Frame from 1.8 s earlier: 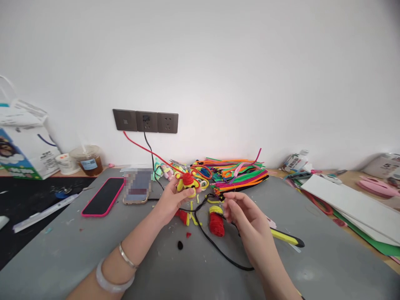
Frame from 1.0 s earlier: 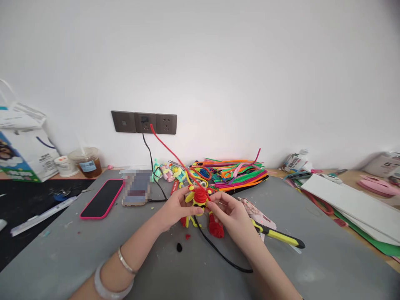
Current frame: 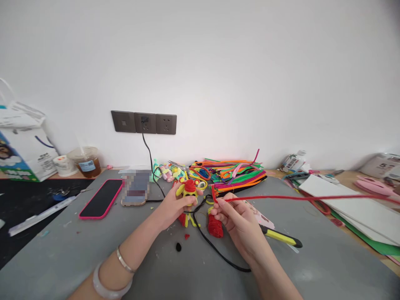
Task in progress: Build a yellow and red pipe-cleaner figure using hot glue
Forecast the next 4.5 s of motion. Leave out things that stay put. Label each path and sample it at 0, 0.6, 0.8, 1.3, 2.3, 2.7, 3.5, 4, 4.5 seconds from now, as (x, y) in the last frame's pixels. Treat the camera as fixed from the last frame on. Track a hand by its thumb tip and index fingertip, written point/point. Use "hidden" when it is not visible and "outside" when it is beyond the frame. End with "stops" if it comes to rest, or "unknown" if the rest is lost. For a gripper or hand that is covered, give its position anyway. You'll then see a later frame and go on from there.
yellow and red pipe-cleaner figure: (189, 192) (189, 199) (189, 199) (202, 222) (189, 200) (188, 198) (191, 206) stops
long red pipe cleaner: (300, 197) (258, 248) (294, 222) (271, 199) (304, 229) (304, 244) (298, 217) (294, 214) (295, 219)
left hand: (200, 197)/(197, 191) (208, 204)/(199, 203) (208, 208)/(199, 205) (216, 252)/(211, 235) (207, 210)/(203, 210) (205, 206)/(198, 201) (210, 217)/(203, 217) (206, 211)/(202, 211) (210, 214)/(206, 211)
right hand: (218, 198)/(219, 204) (206, 208)/(208, 220) (215, 207)/(214, 214) (215, 230)/(218, 236) (214, 208)/(217, 219) (214, 208)/(214, 216) (218, 210)/(219, 217) (209, 213)/(212, 216) (214, 209)/(215, 212)

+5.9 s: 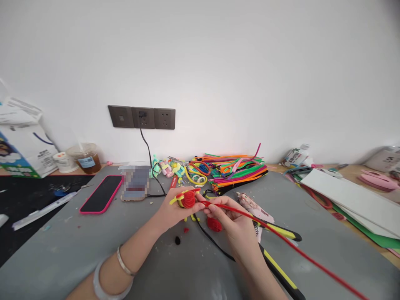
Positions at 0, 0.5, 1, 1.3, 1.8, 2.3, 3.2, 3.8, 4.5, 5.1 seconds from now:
yellow and red pipe-cleaner figure: (187, 200) (187, 200) (187, 194) (183, 190) (181, 185) (181, 189) (180, 192) stops
long red pipe cleaner: (284, 238) (278, 241) (301, 223) (302, 227) (304, 229) (305, 231) (299, 232) (303, 236) (302, 234) (309, 242)
left hand: (206, 204)/(202, 206) (205, 203)/(201, 206) (206, 200)/(201, 195) (193, 181)/(187, 186) (191, 186)/(186, 180) (185, 177)/(187, 191) (213, 209)/(210, 206) (213, 214)/(216, 217) (212, 216)/(211, 207) (182, 199)/(178, 194)
right hand: (210, 202)/(210, 204) (208, 202)/(209, 204) (216, 196)/(215, 197) (222, 200)/(221, 202) (218, 207)/(216, 210) (216, 207)/(214, 212) (214, 203)/(214, 206) (216, 208)/(216, 213) (223, 206)/(223, 208) (227, 208)/(227, 212)

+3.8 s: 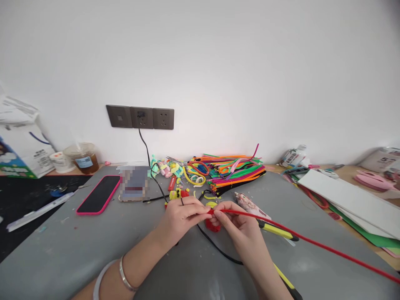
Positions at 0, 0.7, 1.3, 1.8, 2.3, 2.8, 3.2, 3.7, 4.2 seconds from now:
yellow and red pipe-cleaner figure: (179, 194) (179, 194) (180, 196) (198, 190) (202, 192) (204, 194) (202, 188) stops
long red pipe cleaner: (300, 236) (299, 234) (306, 242) (301, 217) (295, 223) (298, 219) (298, 181) (296, 179) (296, 195)
left hand: (211, 215)/(214, 217) (210, 216)/(210, 207) (180, 199)/(177, 194) (191, 193)/(198, 185) (196, 198)/(197, 189) (198, 200)/(202, 189) (200, 199)/(197, 189) (195, 193)/(195, 183) (195, 194)/(199, 183)
right hand: (214, 208)/(215, 213) (221, 206)/(221, 209) (225, 208)/(226, 212) (217, 199)/(215, 204) (213, 197)/(210, 201) (216, 195)/(218, 199) (216, 188)/(215, 186) (214, 186)/(214, 191) (218, 188)/(218, 194)

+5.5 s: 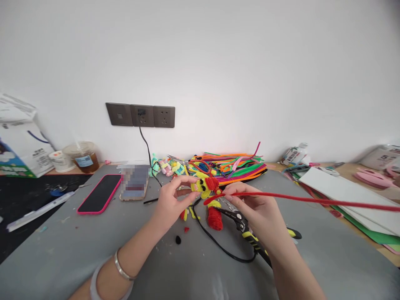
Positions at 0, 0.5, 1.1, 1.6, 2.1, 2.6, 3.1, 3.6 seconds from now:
yellow and red pipe-cleaner figure: (206, 186) (209, 189) (210, 190) (211, 191) (214, 197) (206, 189) (202, 184) (191, 173)
long red pipe cleaner: (300, 199) (303, 212) (307, 228) (306, 215) (333, 195) (323, 178) (316, 161) (228, 158)
left hand: (198, 192)/(197, 184) (201, 196)/(199, 188) (201, 195)/(200, 189) (205, 201)/(202, 194) (210, 211)/(203, 205) (206, 203)/(198, 203) (201, 197)/(194, 197) (187, 183)/(181, 182)
right hand: (226, 192)/(224, 195) (227, 192)/(226, 195) (228, 190)/(226, 194) (230, 190)/(226, 192) (231, 186)/(229, 196) (221, 177)/(219, 185) (222, 175)/(221, 182) (240, 171)/(241, 178)

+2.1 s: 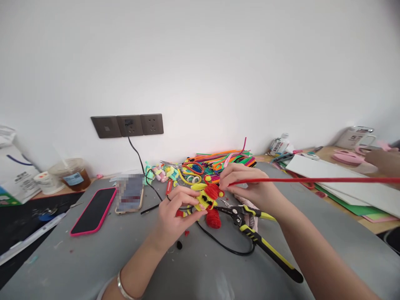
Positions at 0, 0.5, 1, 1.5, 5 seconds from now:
yellow and red pipe-cleaner figure: (208, 197) (200, 191) (196, 186) (185, 177) hidden
long red pipe cleaner: (306, 180) (297, 166) (289, 152) (217, 158) hidden
short yellow pipe-cleaner piece: (189, 216) (189, 216) (189, 216) (189, 216) (203, 199)
left hand: (206, 212)/(199, 206) (201, 204)/(193, 205) (196, 199)/(189, 201) (181, 187)/(175, 187) (191, 189)/(188, 194)
right hand: (222, 184)/(221, 194) (212, 177)/(211, 185) (212, 176)/(212, 182) (229, 169)/(232, 175) unknown

